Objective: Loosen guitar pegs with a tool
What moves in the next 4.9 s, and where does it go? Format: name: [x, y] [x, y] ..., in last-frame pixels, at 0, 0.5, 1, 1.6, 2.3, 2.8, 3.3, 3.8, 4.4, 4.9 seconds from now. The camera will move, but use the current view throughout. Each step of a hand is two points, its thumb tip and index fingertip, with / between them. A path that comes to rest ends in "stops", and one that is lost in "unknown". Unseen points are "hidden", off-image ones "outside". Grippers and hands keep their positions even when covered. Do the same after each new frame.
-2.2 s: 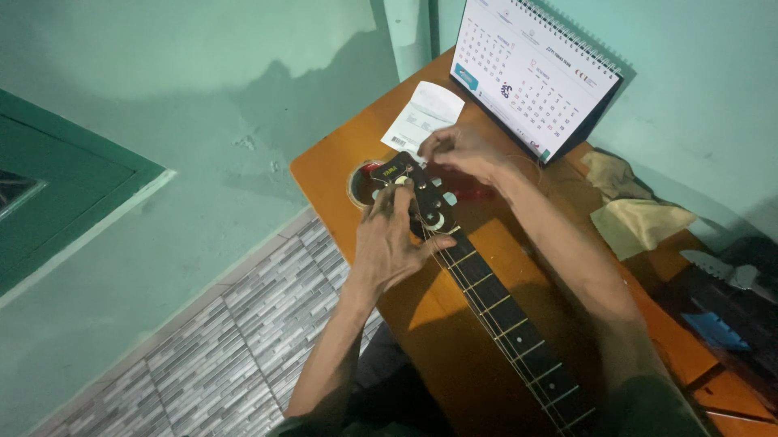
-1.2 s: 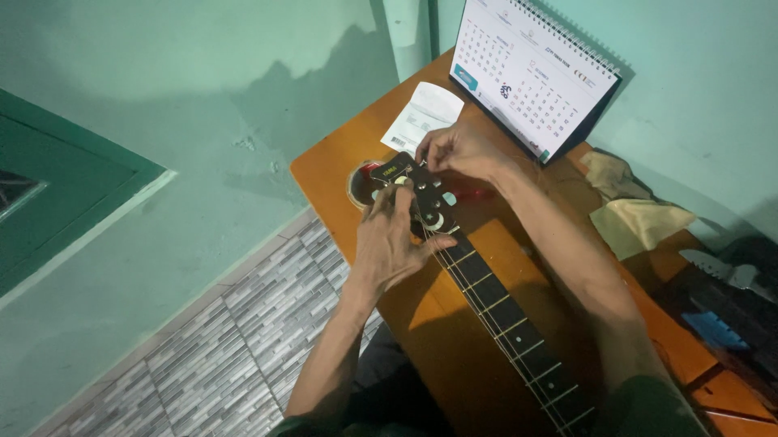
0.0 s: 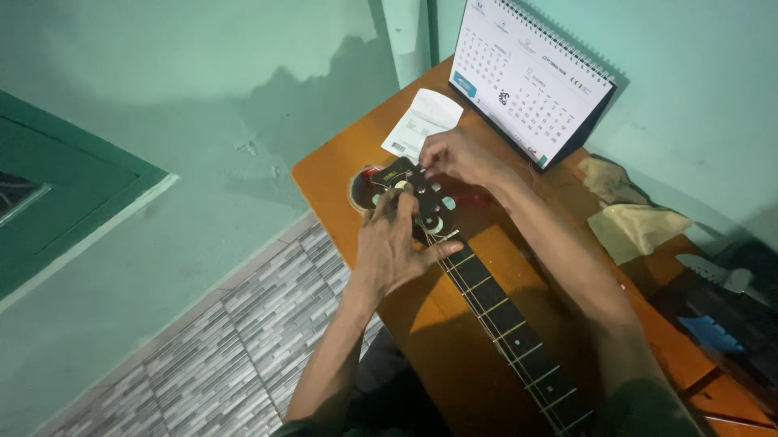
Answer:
right hand: [419, 181]/[418, 170] [418, 176]/[420, 171] [419, 163]/[423, 169] [417, 160]/[422, 163] [412, 164]/[425, 183] [425, 139]/[425, 178] [429, 182]/[422, 166] [426, 183]/[420, 173] [422, 181]/[419, 171] [415, 160]/[423, 170]

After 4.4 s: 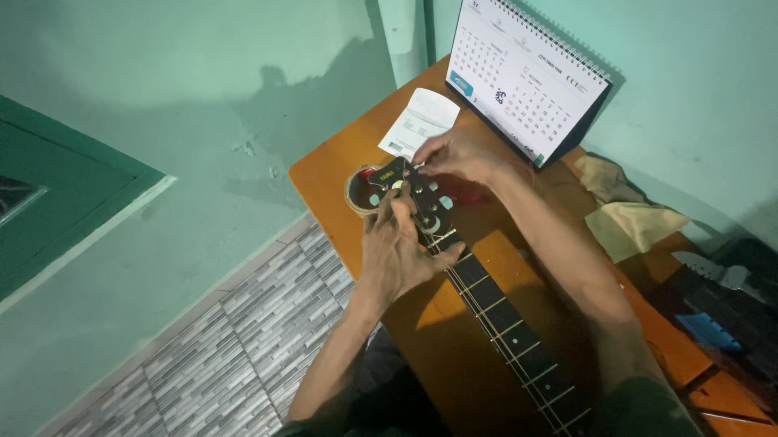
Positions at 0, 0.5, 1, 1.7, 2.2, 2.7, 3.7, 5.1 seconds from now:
left hand: [463, 253]/[417, 215] [464, 254]/[418, 217] [458, 255]/[416, 220] [461, 254]/[417, 218] [464, 255]/[425, 214] [484, 280]/[445, 210] [489, 287]/[428, 197] [459, 240]/[455, 235]
right hand: [420, 181]/[417, 171] [413, 159]/[422, 169] [423, 161]/[417, 160] [423, 180]/[413, 169] [425, 186]/[411, 169] [415, 153]/[417, 170] [414, 143]/[417, 166] [411, 150]/[417, 169]

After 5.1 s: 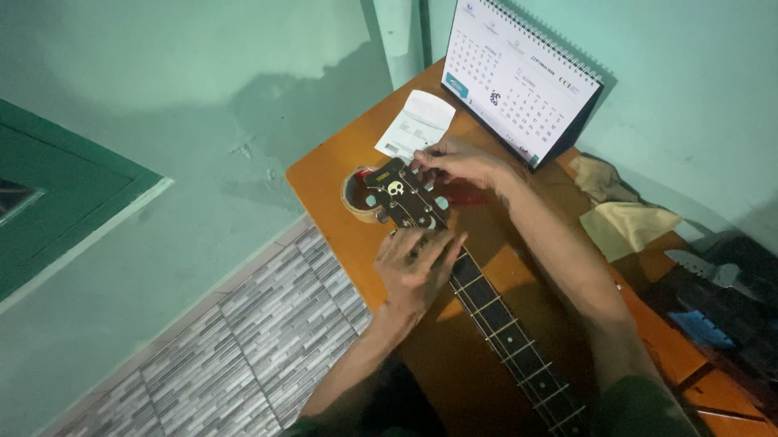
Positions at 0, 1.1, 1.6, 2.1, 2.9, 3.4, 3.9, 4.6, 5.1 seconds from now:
left hand: [457, 242]/[453, 236] [477, 271]/[439, 218] [454, 241]/[411, 166] [438, 216]/[383, 151] [441, 221]/[406, 171] [440, 226]/[399, 175] [440, 227]/[403, 176] [430, 228]/[433, 238] [424, 235]/[437, 239]
right hand: [410, 152]/[415, 171] [409, 160]/[418, 173] [405, 166]/[415, 178] [407, 161]/[415, 173] [420, 175]/[411, 166] [417, 179]/[415, 164] [420, 181]/[418, 169] [415, 178]/[414, 166] [413, 153]/[415, 169]

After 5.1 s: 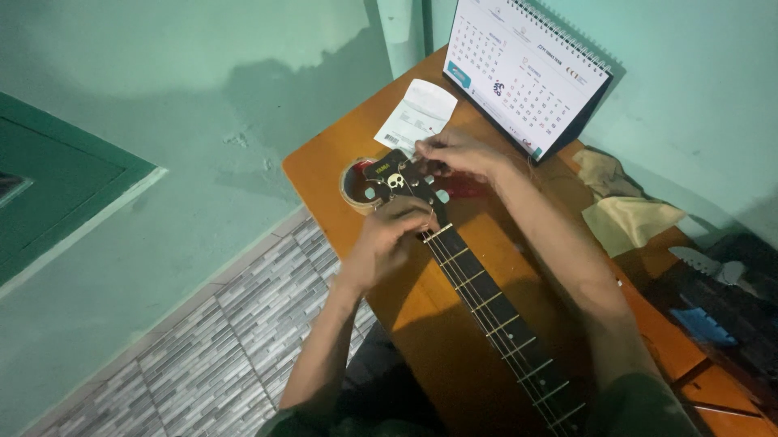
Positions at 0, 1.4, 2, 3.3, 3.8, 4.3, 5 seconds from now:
thin metal guitar string: hidden hidden hidden hidden [425, 154] [424, 161] [434, 169]
left hand: [424, 228]/[438, 233] [424, 190]/[455, 192] [423, 194]/[446, 192] [425, 252]/[441, 229] [430, 250]/[437, 233] [427, 253]/[441, 231] [409, 180]/[415, 197]
right hand: [413, 145]/[415, 162] [414, 168]/[418, 171] [420, 174]/[413, 168] [448, 152]/[449, 149] [451, 143]/[425, 157] [433, 161]/[427, 162] [433, 178]/[435, 175]

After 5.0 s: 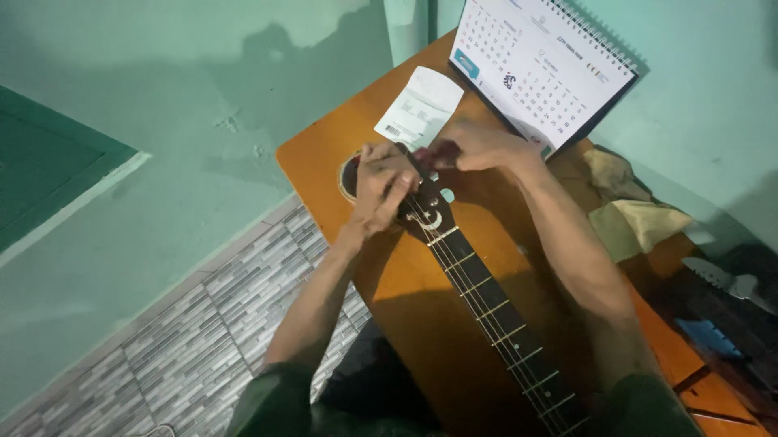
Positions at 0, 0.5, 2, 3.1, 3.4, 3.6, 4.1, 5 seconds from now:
thin metal guitar string: [430, 160] [437, 161] [439, 150] [438, 155] [431, 142] [421, 144] stops
left hand: [406, 174]/[411, 190] [396, 168]/[400, 193] [399, 175]/[406, 191] [413, 168]/[383, 139] [402, 171]/[372, 129] [378, 179]/[365, 142] [405, 176]/[411, 167] [408, 200]/[394, 182]
right hand: [430, 171]/[431, 167] [447, 165]/[440, 158] [437, 149]/[437, 153] [438, 150]/[433, 157] [429, 144]/[422, 138] [423, 145]/[417, 139] [422, 152]/[414, 144] [427, 150]/[419, 146]

